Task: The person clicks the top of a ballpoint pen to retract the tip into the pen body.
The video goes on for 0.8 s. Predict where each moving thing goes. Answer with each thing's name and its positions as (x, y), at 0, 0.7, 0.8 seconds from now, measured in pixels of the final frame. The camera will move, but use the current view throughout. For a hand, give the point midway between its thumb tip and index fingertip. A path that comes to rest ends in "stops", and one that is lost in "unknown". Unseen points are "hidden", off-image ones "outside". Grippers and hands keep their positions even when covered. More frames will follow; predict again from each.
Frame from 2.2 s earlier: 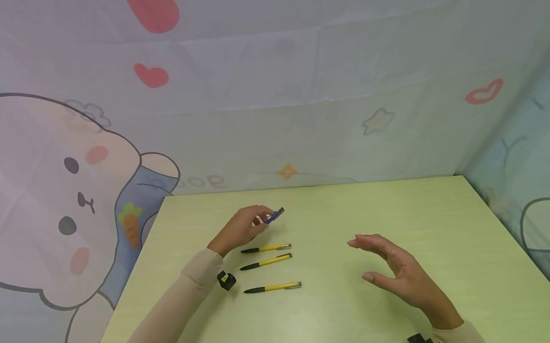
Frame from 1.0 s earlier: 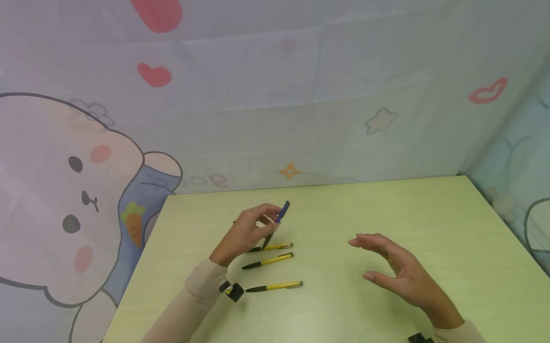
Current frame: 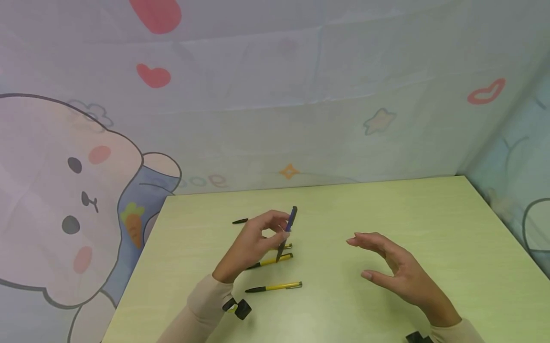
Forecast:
blue ballpoint pen: (287, 233) (296, 244) (296, 245)
left hand: (288, 224) (296, 232) (297, 233)

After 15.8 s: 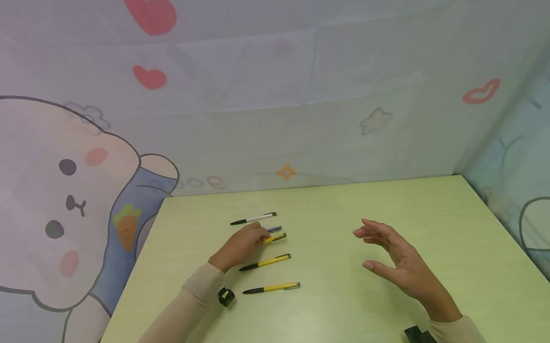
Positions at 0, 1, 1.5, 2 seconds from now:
yellow ballpoint pen: (267, 241) (273, 237) (281, 241) (289, 248)
left hand: (267, 237) (274, 232) (282, 234) (289, 240)

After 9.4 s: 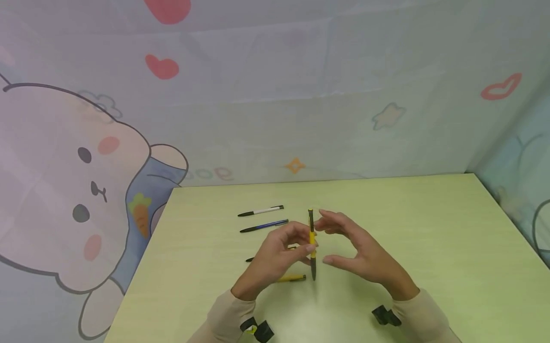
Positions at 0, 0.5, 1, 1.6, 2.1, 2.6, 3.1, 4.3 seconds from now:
yellow ballpoint pen: (312, 245) (291, 228) (282, 221) (275, 218) (270, 221) (267, 226) (268, 229) (269, 237)
left hand: (311, 237) (290, 221) (282, 214) (275, 212) (272, 213) (270, 219) (269, 225) (271, 233)
right hand: (319, 232) (336, 226) (344, 228) (352, 229) (354, 228) (359, 230) stops

